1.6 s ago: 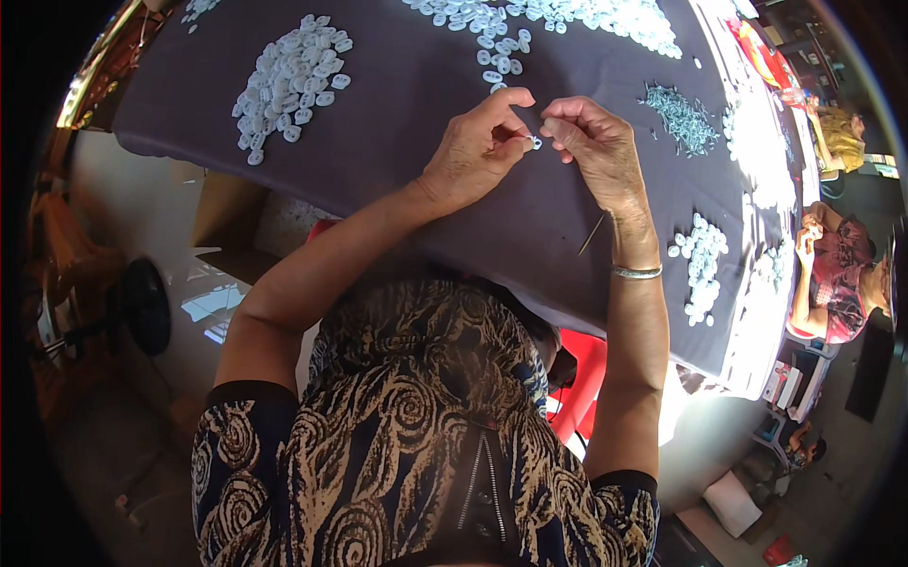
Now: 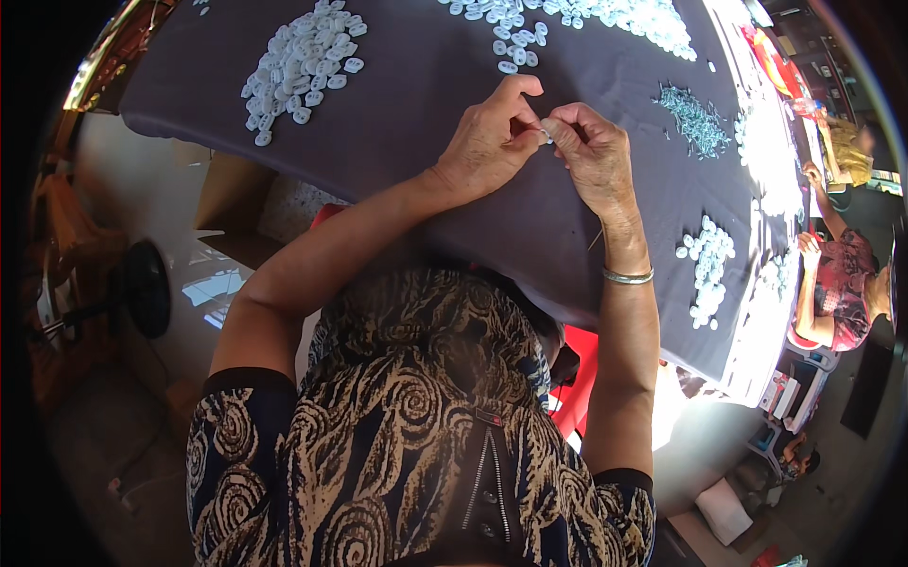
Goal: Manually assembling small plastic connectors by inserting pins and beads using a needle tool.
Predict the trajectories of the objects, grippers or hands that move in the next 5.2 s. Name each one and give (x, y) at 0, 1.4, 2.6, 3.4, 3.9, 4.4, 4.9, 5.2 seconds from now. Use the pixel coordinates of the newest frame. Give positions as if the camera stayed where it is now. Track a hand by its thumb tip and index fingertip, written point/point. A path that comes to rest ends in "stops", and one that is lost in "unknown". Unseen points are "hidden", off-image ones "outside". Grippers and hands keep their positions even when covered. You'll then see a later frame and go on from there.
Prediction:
right hand: (546, 119)/(546, 123) (565, 113)/(569, 101) (559, 115)/(555, 108) (558, 118)/(555, 109) (556, 119)/(553, 110) (555, 125)/(550, 118) (545, 134)/(548, 114) (543, 138)/(549, 113)

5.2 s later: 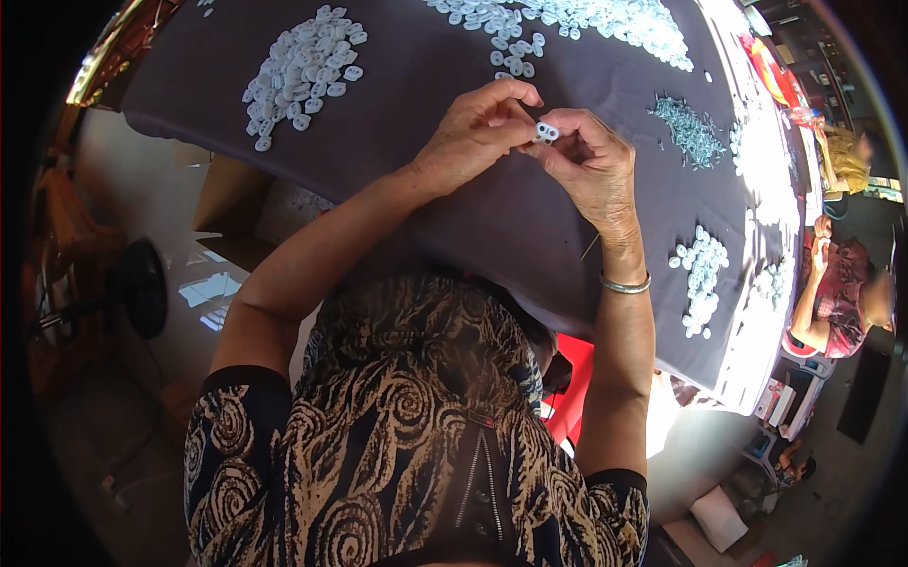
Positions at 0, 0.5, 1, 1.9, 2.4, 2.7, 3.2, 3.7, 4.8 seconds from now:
small white connector base: (545, 135) (542, 141) (536, 154) hidden hidden hidden hidden hidden hidden
white oval two-hole cover: (548, 132) (545, 138) (537, 153) hidden hidden hidden hidden hidden hidden
handful of white oval plastic pieces: hidden hidden hidden hidden hidden (580, 21) (548, 34) (555, 116) (569, 131)
left hand: (536, 129)/(539, 104) (538, 132)/(536, 102) (532, 138)/(551, 112) (389, 72)/(390, 64) (449, 74)/(454, 44) (478, 59)/(480, 35) (477, 61)/(478, 43) (502, 95)/(506, 63) (508, 114)/(519, 102)
right hand: (538, 148)/(544, 124) (526, 152)/(541, 119) (516, 155)/(545, 154) (534, 132)/(561, 150) (570, 90)/(579, 73) (552, 23)/(580, 11) (542, 37)/(546, 20) (552, 123)/(559, 101) (603, 163)/(606, 157)

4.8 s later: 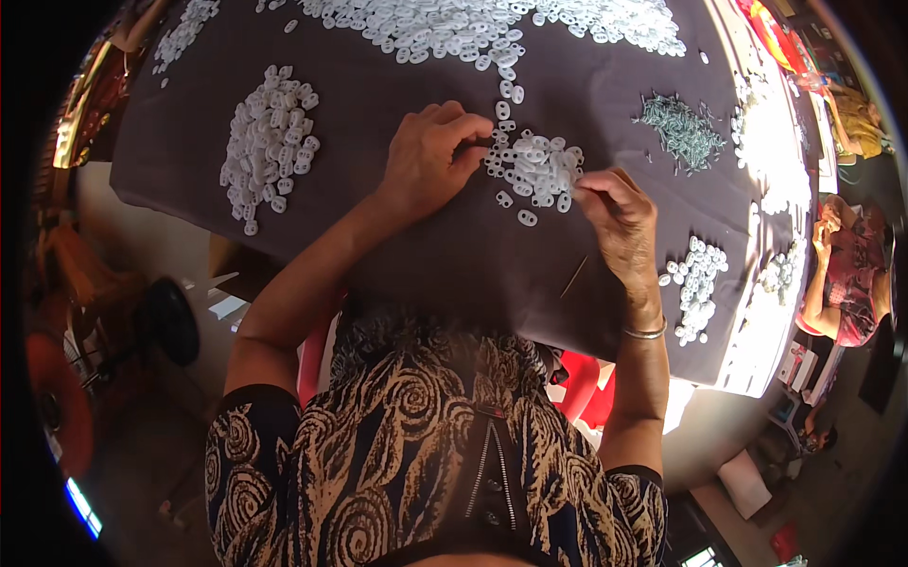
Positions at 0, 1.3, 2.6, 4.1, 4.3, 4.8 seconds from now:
left hand: (476, 149)/(485, 137) (488, 147)/(504, 137) (546, 153)/(555, 131) (552, 168)/(561, 160) (551, 167)/(563, 160) (542, 163)/(550, 153)
right hand: (580, 191)/(582, 184) (553, 196)/(552, 182) (566, 179)/(566, 166) (559, 177)/(565, 172) (555, 174)/(567, 169) (560, 169)/(565, 159)

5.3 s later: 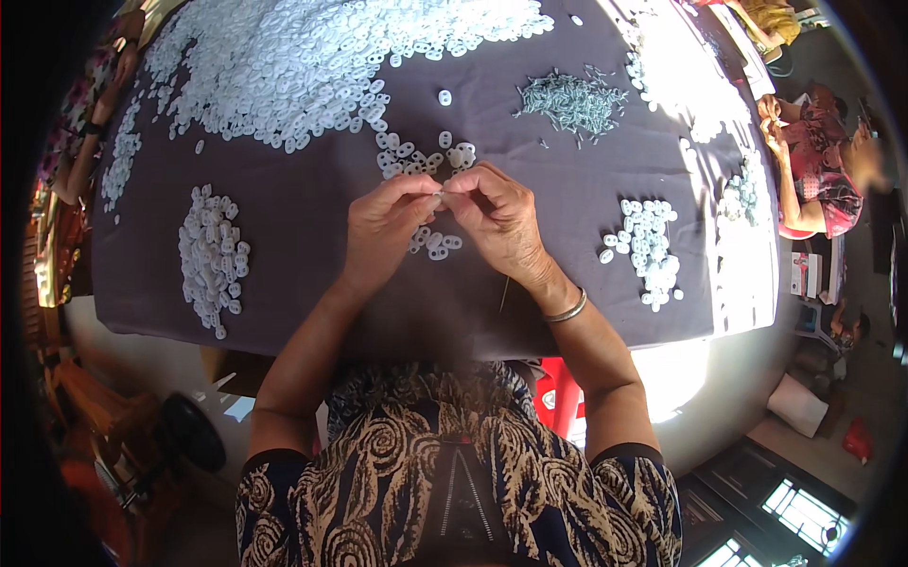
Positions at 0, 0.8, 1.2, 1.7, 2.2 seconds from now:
small white plastic bead: (440, 196) (404, 173) (411, 177) stops
pinch of small metal pins: hidden (591, 120) (531, 134) (537, 203) (537, 203)
left hand: (431, 199)/(437, 186) (400, 179)/(403, 170) (409, 184)/(409, 177) stops
right hand: (455, 197)/(453, 193) (592, 123)/(614, 124) (539, 144)/(535, 126) (549, 187)/(539, 172) (581, 212)/(583, 203)

